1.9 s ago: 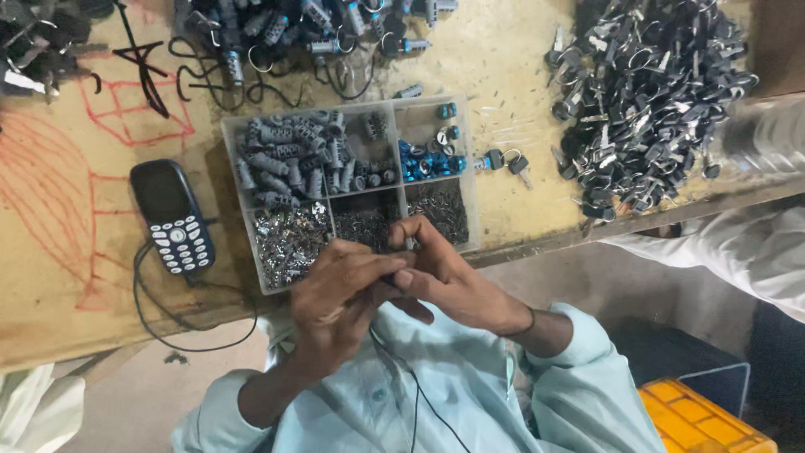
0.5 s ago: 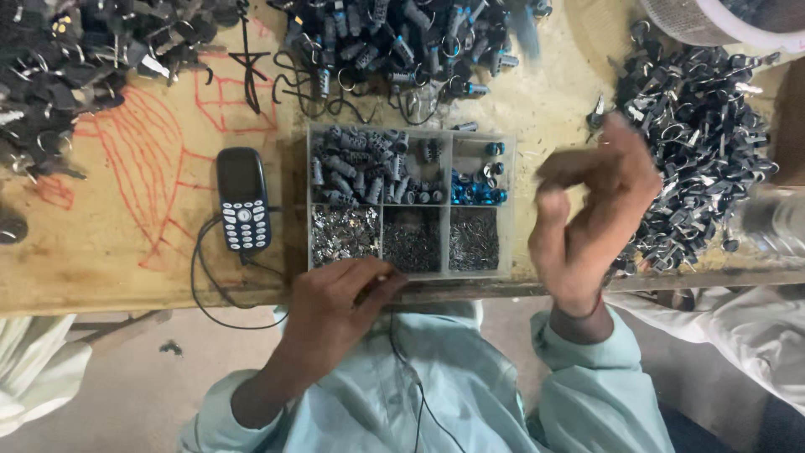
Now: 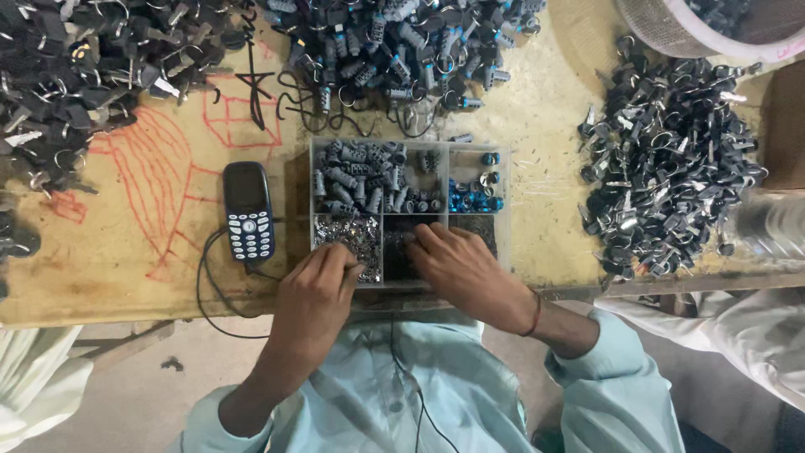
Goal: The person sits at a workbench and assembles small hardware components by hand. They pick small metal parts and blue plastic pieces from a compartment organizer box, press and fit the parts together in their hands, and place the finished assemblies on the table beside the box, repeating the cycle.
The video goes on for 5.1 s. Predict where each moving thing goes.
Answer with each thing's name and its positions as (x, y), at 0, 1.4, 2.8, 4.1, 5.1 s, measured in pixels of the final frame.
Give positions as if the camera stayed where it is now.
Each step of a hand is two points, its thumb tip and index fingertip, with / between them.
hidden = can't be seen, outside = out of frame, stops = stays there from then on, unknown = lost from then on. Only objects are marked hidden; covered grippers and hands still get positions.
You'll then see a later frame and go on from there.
left hand: (360, 267)/(349, 261) (420, 276)/(428, 259) (421, 281)/(427, 274) (407, 300)/(413, 292) (405, 274)/(410, 271)
right hand: (426, 269)/(420, 249) (447, 277)/(444, 261) (439, 290)/(442, 282) (430, 291)/(428, 278) (433, 203)/(432, 185)

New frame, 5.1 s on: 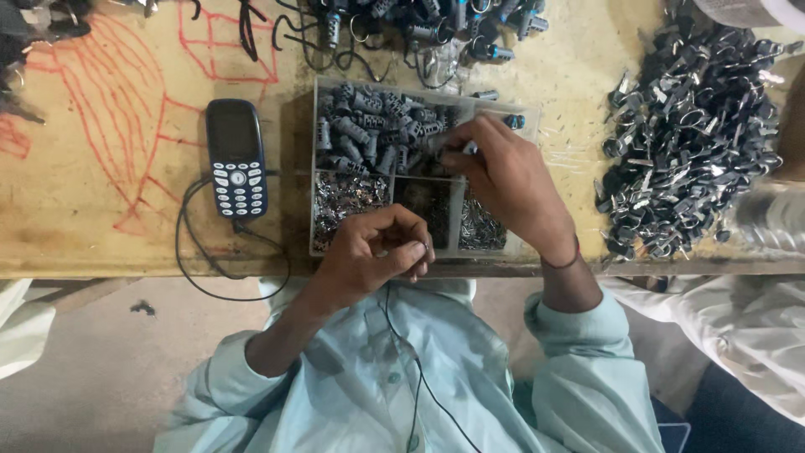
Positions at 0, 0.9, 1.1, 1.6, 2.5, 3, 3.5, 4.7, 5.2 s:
grey lock cylinder: (443, 154) (445, 249) (442, 253) (441, 253) (437, 252) (440, 253) (450, 249) (434, 264) (421, 234)
blue lock cap: hidden hidden hidden hidden hidden hidden (529, 151) hidden (430, 234)
left hand: (419, 247)/(424, 244) (434, 261)/(424, 259) (434, 261)/(423, 260) (435, 262)/(426, 260) (439, 264)/(439, 240) (444, 260)/(447, 248) (456, 252)/(456, 243) (441, 270)/(459, 242) (428, 241)/(440, 218)
right hand: (452, 171)/(453, 150) (451, 247)/(454, 229) (459, 247)/(452, 235) (457, 257)/(459, 246) (451, 263)/(457, 238) (515, 131)/(515, 130) (541, 152)/(541, 143) (452, 257)/(455, 240) (609, 124)/(621, 122)

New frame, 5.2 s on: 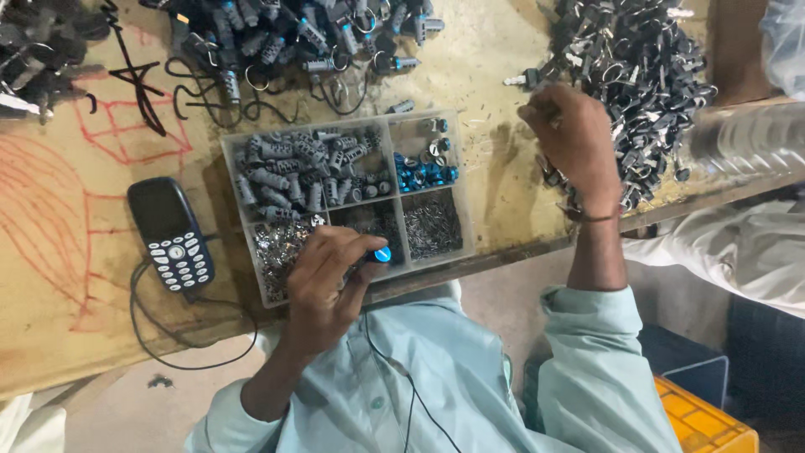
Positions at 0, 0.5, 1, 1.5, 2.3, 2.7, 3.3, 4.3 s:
grey lock cylinder: (375, 255) (382, 255) (438, 206) (498, 153) stops
blue lock cap: (382, 254) (390, 254) hidden hidden (499, 164) stops
pair of black-headed keys on a ring: (531, 81) (576, 78) (532, 137) (492, 191) stops
left hand: (378, 264)/(378, 241) (385, 265)/(389, 242) (384, 303)/(394, 276) (325, 267)/(316, 254) (311, 274)/(298, 271) (364, 277)/(368, 263) (383, 275)/(383, 257) (394, 261)/(398, 252)
right hand: (534, 100)/(545, 95) (552, 109)/(551, 113) (425, 284)/(389, 245) (504, 190)/(510, 149) (372, 258)/(374, 244) (398, 257)/(395, 251) (403, 266)/(407, 252) (421, 252)/(425, 246)

